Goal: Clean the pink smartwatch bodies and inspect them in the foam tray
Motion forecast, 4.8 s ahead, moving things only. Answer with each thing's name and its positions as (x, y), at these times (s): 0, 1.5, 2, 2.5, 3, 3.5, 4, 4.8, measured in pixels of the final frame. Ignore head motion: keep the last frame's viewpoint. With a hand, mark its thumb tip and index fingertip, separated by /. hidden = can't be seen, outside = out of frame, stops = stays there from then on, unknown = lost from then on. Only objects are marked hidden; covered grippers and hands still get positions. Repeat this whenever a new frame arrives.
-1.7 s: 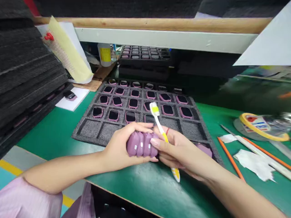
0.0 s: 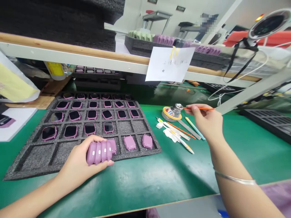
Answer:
orange plastic pry stick: (200, 108) (128, 149) (125, 145) (126, 148) (124, 153) (124, 148) (122, 151) (126, 159)
right hand: (190, 105)/(186, 109) (113, 154)/(113, 158) (114, 152)/(113, 157) (114, 157)/(112, 159) (114, 158)/(112, 162) (112, 156)/(113, 159) (112, 155)/(113, 160) (110, 160)/(115, 165)

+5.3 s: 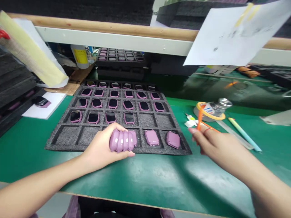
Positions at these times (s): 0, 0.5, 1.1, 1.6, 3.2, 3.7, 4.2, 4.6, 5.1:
yellow and white toothbrush: (196, 123) (208, 132) (163, 139) (158, 151) (146, 139) (176, 141) (201, 143) (219, 145) (219, 145)
orange plastic pry stick: (199, 123) (189, 144) stops
small white wipe: (190, 124) (190, 124) (190, 124) (190, 124) (190, 124) (190, 124) (189, 118) (228, 99) (137, 134)
right hand: (186, 129)/(199, 145) (208, 131)/(213, 135) (155, 144)/(159, 149) (153, 147)/(161, 158) (131, 141)/(151, 146) unknown

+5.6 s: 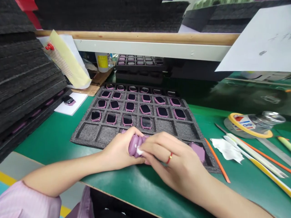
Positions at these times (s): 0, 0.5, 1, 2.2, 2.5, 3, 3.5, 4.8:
small white wipe: (140, 151) (142, 144) (139, 152) (139, 147) (186, 144) (242, 140) (264, 162) (264, 162)
large white cloth wipe: (227, 150) (227, 150) (227, 150) (227, 150) (227, 150) (227, 150) (188, 128) (179, 128)
right hand: (146, 149)/(141, 151) (147, 147)/(140, 152) (144, 150)/(138, 152) (143, 145)/(140, 148) (141, 147)/(139, 149) (250, 138)/(252, 146) (190, 132)/(190, 133) (176, 123)/(177, 125)

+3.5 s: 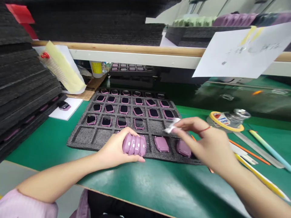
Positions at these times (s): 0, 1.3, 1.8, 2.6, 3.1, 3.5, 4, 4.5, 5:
stack of pink smartwatch bodies: (134, 145) (135, 146) (132, 144) (137, 146) (138, 147) (140, 148) (142, 147) (142, 147) (138, 147)
large white cloth wipe: (173, 126) (165, 126) (181, 133) (203, 142) stops
left hand: (145, 162)/(136, 139) (145, 160)/(136, 137) (147, 160)/(135, 133) (140, 140)/(138, 124) (149, 165)/(152, 137) (147, 160)/(151, 134) (134, 134)/(144, 140) (141, 148)/(140, 143) (143, 148)/(142, 140)
right hand: (175, 129)/(176, 131) (162, 122)/(164, 124) (155, 145)/(150, 119) (127, 149)/(133, 115) (127, 158)/(135, 117) (127, 158)/(134, 116) (128, 161)/(137, 115) (128, 158)/(135, 117) (127, 154)/(131, 120)

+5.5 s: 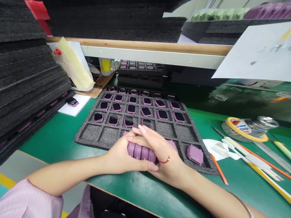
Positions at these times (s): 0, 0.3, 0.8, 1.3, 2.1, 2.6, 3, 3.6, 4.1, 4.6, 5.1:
stack of pink smartwatch bodies: (142, 152) (140, 151) (139, 152) (139, 151) (139, 149) (139, 149) stops
orange plastic pry stick: (219, 168) (219, 168) (219, 168) (219, 168) (219, 168) (219, 168) (219, 168) (219, 168) (239, 164) (257, 160) hidden
left hand: (160, 173)/(156, 143) (156, 171)/(149, 139) (152, 167)/(152, 141) (151, 168)/(151, 141) (150, 164)/(151, 140) (147, 162)/(154, 144) (154, 165)/(153, 141) (154, 169)/(152, 140) (152, 159)/(148, 142) (152, 156)/(149, 141) (151, 155)/(150, 141)
right hand: (135, 163)/(141, 127) (170, 149)/(159, 112) (159, 138)/(144, 125) (139, 162)/(139, 134) (138, 159)/(140, 135) (146, 158)/(151, 144) (151, 150)/(150, 147) (157, 158)/(154, 159) (183, 167)/(174, 162) (261, 162)/(261, 168) unknown

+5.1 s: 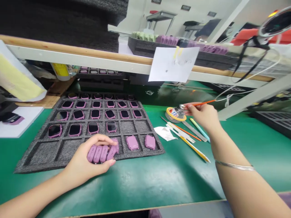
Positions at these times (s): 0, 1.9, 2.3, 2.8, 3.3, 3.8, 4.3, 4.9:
orange plastic pry stick: hidden (123, 136) (122, 137) (138, 138) (142, 142) (142, 147) (142, 141) (144, 146)

